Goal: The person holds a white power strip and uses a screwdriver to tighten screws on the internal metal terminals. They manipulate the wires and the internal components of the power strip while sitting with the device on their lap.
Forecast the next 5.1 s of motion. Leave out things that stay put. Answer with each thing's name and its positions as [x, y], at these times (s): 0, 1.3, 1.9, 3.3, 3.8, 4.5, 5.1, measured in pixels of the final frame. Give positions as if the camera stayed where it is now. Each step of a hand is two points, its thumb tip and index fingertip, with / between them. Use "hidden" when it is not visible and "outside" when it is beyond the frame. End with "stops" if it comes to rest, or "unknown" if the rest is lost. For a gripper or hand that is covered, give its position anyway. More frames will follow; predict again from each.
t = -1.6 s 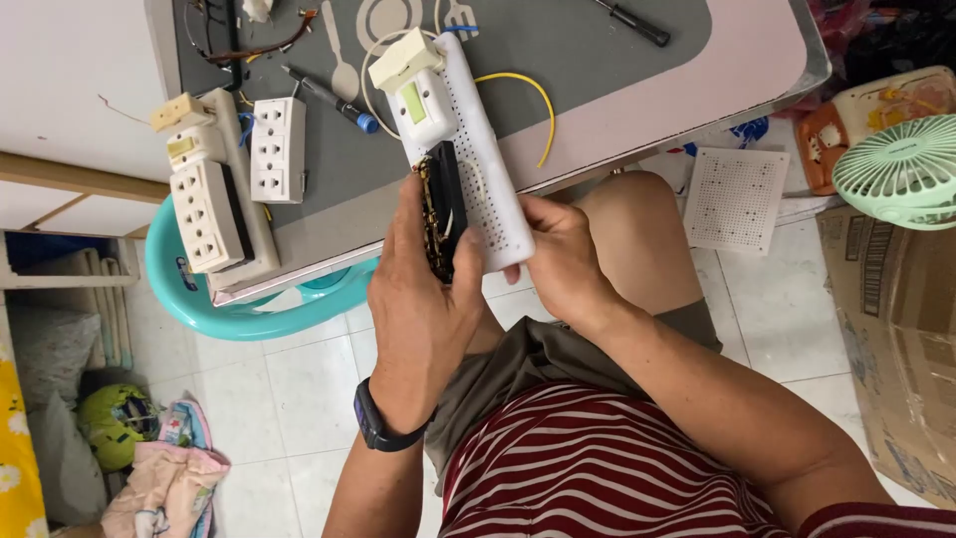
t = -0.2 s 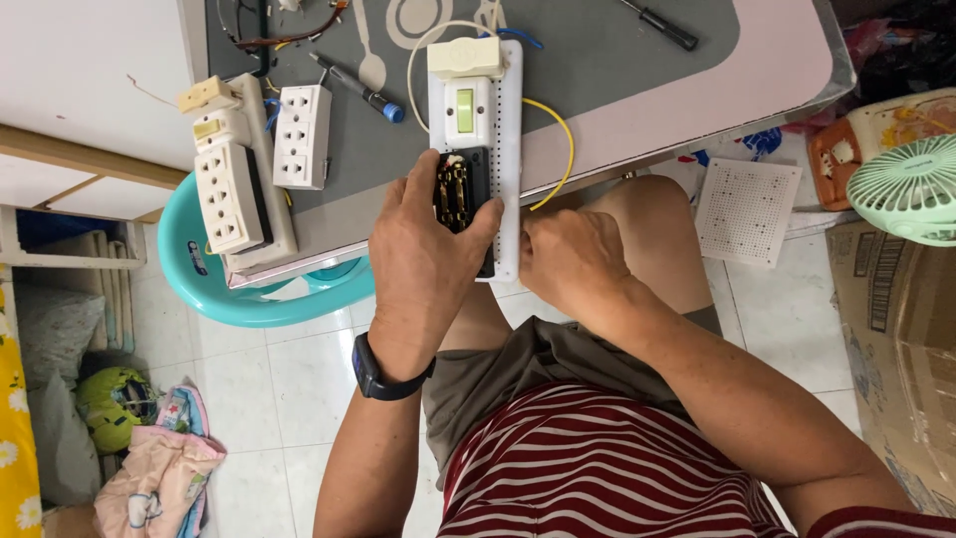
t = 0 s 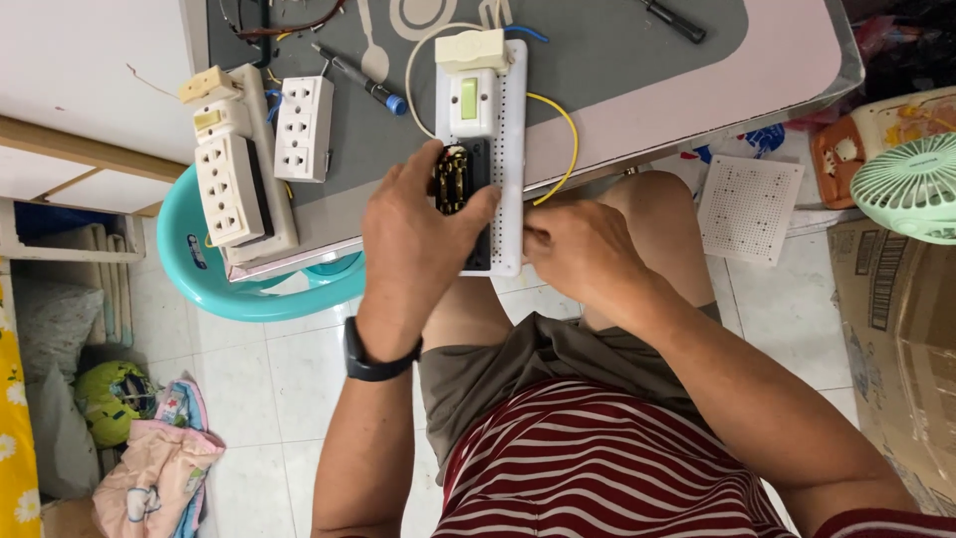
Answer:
white power strip board with green switch and open black socket: [481, 158] [473, 153] [471, 145] [428, 102] [447, 103] [425, 118] [425, 133]
left hand: [491, 192]/[437, 144] [495, 182]/[441, 144] [457, 153]/[429, 145] [404, 195]/[428, 146] [408, 197]/[431, 152] [399, 195]/[412, 156] [402, 210]/[414, 191]
right hand: [534, 232]/[554, 252] [519, 244]/[504, 257] [492, 246]/[491, 234] [478, 280]/[472, 151] [464, 262]/[476, 163] [460, 277]/[445, 180] [443, 286]/[425, 195]

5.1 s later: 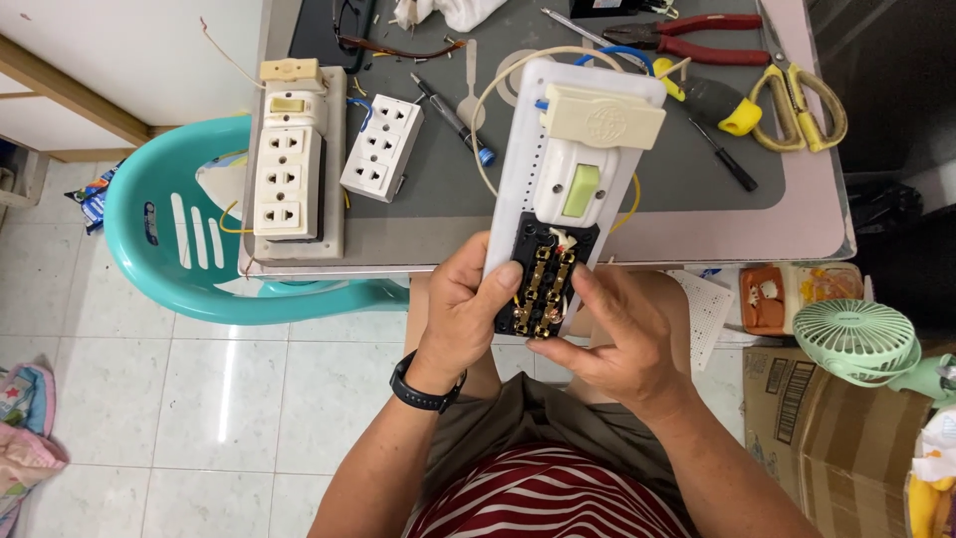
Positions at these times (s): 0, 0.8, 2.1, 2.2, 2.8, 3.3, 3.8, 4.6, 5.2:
white power strip board with green switch and open black socket: [568, 202] [554, 205] [516, 177] [527, 178] [497, 169] [491, 185] [497, 176] [517, 176] [497, 153]
left hand: [520, 261]/[530, 246] [514, 229]/[530, 215] [480, 205]/[500, 181] [488, 209]/[508, 183] [518, 290]/[483, 170] [515, 296]/[467, 164] [526, 272]/[468, 157] [542, 287]/[500, 175] [530, 303]/[467, 169]
right hand: [526, 340]/[570, 258] [571, 300]/[571, 253] [543, 225]/[524, 179] [545, 210]/[527, 177] [510, 185]/[499, 169] [513, 188]/[499, 168] [564, 151]/[508, 157] [534, 211]/[519, 173] [523, 198]/[512, 177]

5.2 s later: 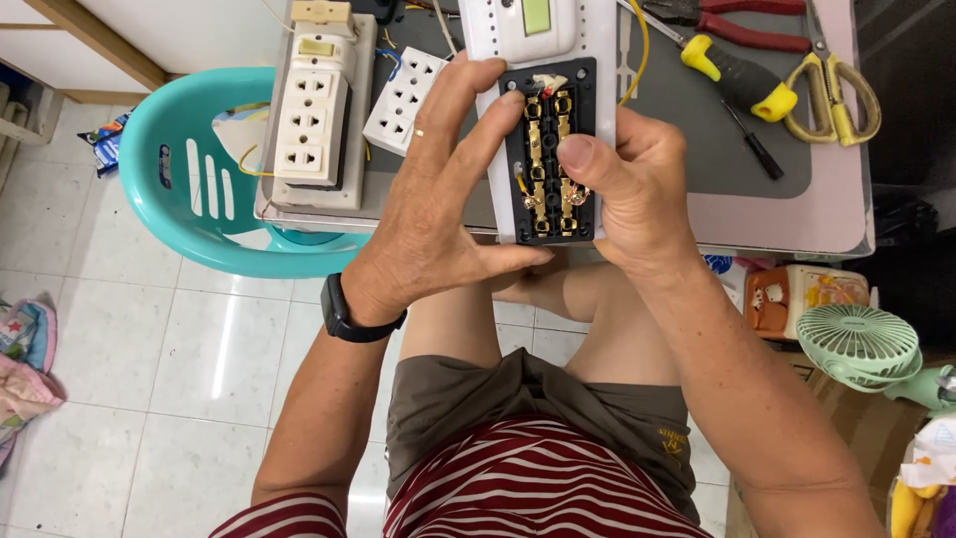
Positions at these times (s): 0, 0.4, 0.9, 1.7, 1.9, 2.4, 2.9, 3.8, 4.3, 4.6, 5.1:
white power strip board with green switch and open black socket: [544, 93] [533, 77] [534, 83] [547, 85] [539, 103] [127, 223] [94, 211] [482, 68] [495, 79] [504, 80] [529, 84]
small silver screw: hidden hidden hidden hidden hidden hidden hidden [616, 201] [610, 198] [608, 206] [596, 210]
left hand: [559, 254]/[515, 100] [499, 214]/[450, 122] [521, 193]/[504, 129] [577, 188]/[562, 155] [569, 217]/[558, 178] [226, 336]/[202, 245] [229, 323]/[183, 237] [514, 146]/[504, 110] [526, 150]/[516, 111] [536, 159]/[524, 119] [565, 172]/[544, 141]
right hand: [564, 143]/[551, 126] [547, 160]/[548, 148] [545, 165]/[541, 152] [568, 150]/[578, 145] [548, 183]/[564, 168] [502, 134]/[496, 113] [428, 143]/[425, 134] [619, 197]/[635, 193] [612, 199]/[628, 195] [607, 211]/[625, 218] [597, 216]/[606, 221]

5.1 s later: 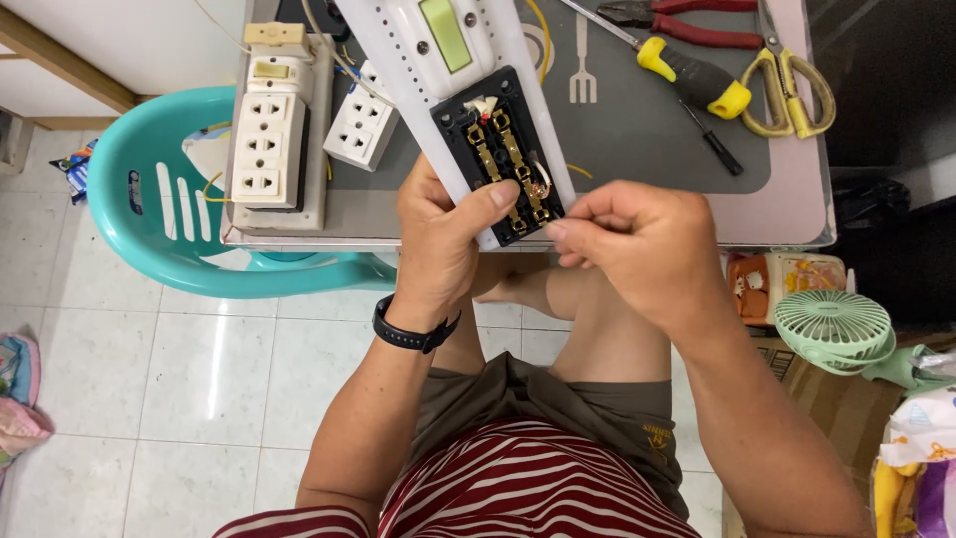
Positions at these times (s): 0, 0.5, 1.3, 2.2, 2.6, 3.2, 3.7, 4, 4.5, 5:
white power strip board with green switch and open black socket: [471, 102] [454, 97] [451, 79] [441, 81] [320, 43] [467, 76] [503, 89] stops
black precision screwdriver with blue cap: [320, 57] [320, 57] [320, 57] [320, 57] [320, 57] [652, 92] [590, 121] [554, 116] [543, 129] [560, 162]
small silver screw: [550, 220] [522, 210] [514, 175] [506, 176] [379, 121] [521, 180] [543, 186] stops
left hand: [512, 186]/[492, 156] [490, 156]/[465, 137] [474, 126]/[461, 119] [460, 131]/[455, 122] [304, 65]/[319, 29] [475, 137]/[476, 117] [509, 137]/[508, 119] [509, 138]/[506, 125] stops
right hand: [551, 226]/[560, 230] [517, 205]/[516, 201] [517, 172]/[516, 188] [518, 170]/[510, 175] [557, 142]/[567, 113] [649, 104]/[660, 92] [671, 176]/[675, 163] [652, 177]/[664, 164] [630, 165]/[649, 157] [627, 182]/[654, 177]

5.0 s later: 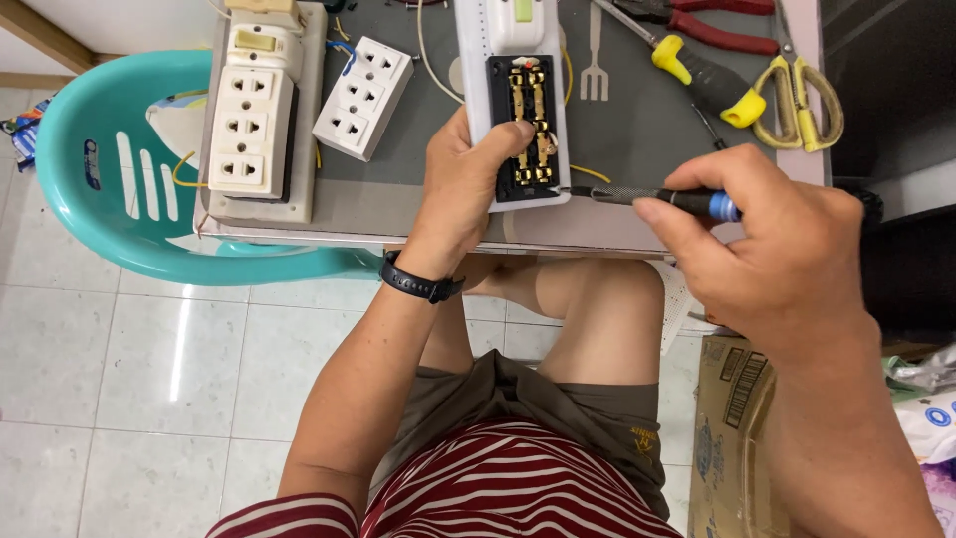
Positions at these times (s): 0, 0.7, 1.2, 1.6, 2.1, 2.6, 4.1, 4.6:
white power strip board with green switch and open black socket: [517, 81] [518, 79] [518, 81] [517, 80] [518, 81] [568, 72] [590, 157] [589, 156]
black precision screwdriver with blue cap: [651, 199] [658, 192] [635, 188] [628, 184] [641, 185] [805, 143] [699, 238] [657, 253]
small silver screw: [554, 190] [556, 193] [554, 192] [553, 191] [554, 193] [598, 212] [620, 250] [617, 251]
left hand: [523, 130]/[516, 126] [525, 134]/[514, 132] [527, 136]/[515, 132] [529, 137]/[519, 130] [529, 140]/[522, 128] [573, 161]/[565, 120] [405, 54]/[405, 55] [543, 135]/[556, 117]
right hand: [652, 194]/[683, 191] [640, 204]/[673, 157] [619, 182]/[682, 183] [618, 184]/[660, 178] [625, 183]/[663, 171] [847, 115]/[858, 106] [635, 230]/[662, 196] [603, 253]/[636, 211]

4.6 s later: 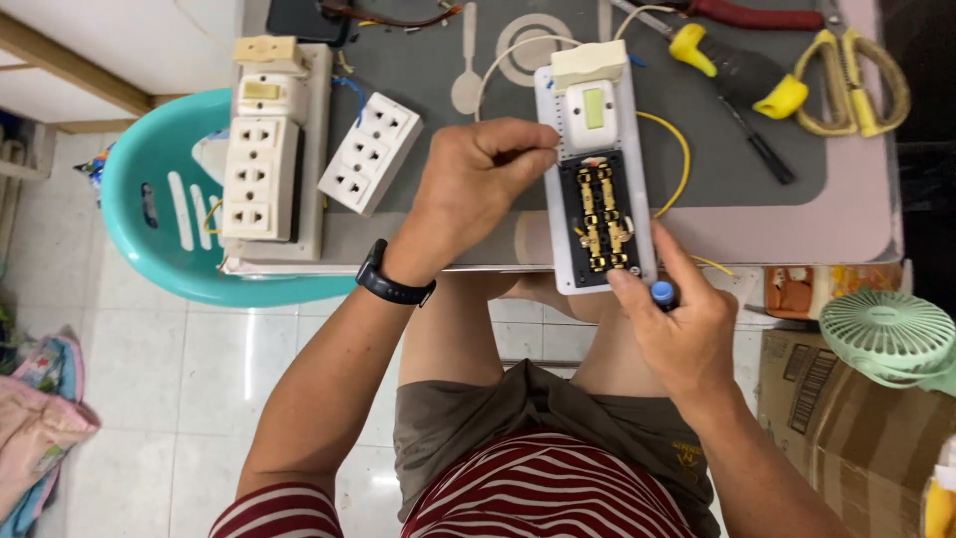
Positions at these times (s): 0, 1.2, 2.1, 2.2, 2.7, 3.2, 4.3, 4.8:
black precision screwdriver with blue cap: [662, 293] [665, 282] [772, 224] [711, 156] [622, 133] [622, 137] [707, 137] hidden
small silver screw: [560, 140] [567, 164] [552, 163] [556, 162] [571, 162] [576, 160] [567, 166] [560, 164]
left hand: [543, 158]/[555, 139] [554, 165]/[584, 152] [526, 175]/[535, 148] [531, 191]/[540, 151] [558, 171]/[571, 146] [563, 171]/[570, 150] [561, 174]/[564, 158] [359, 77]/[350, 107]
right hand: [619, 275]/[654, 227] [611, 279]/[642, 225] [819, 170]/[773, 143] [744, 82]/[716, 72] [640, 94]/[641, 100] [635, 103]/[641, 105] [686, 108]/[678, 102] [908, 361]/[915, 368]

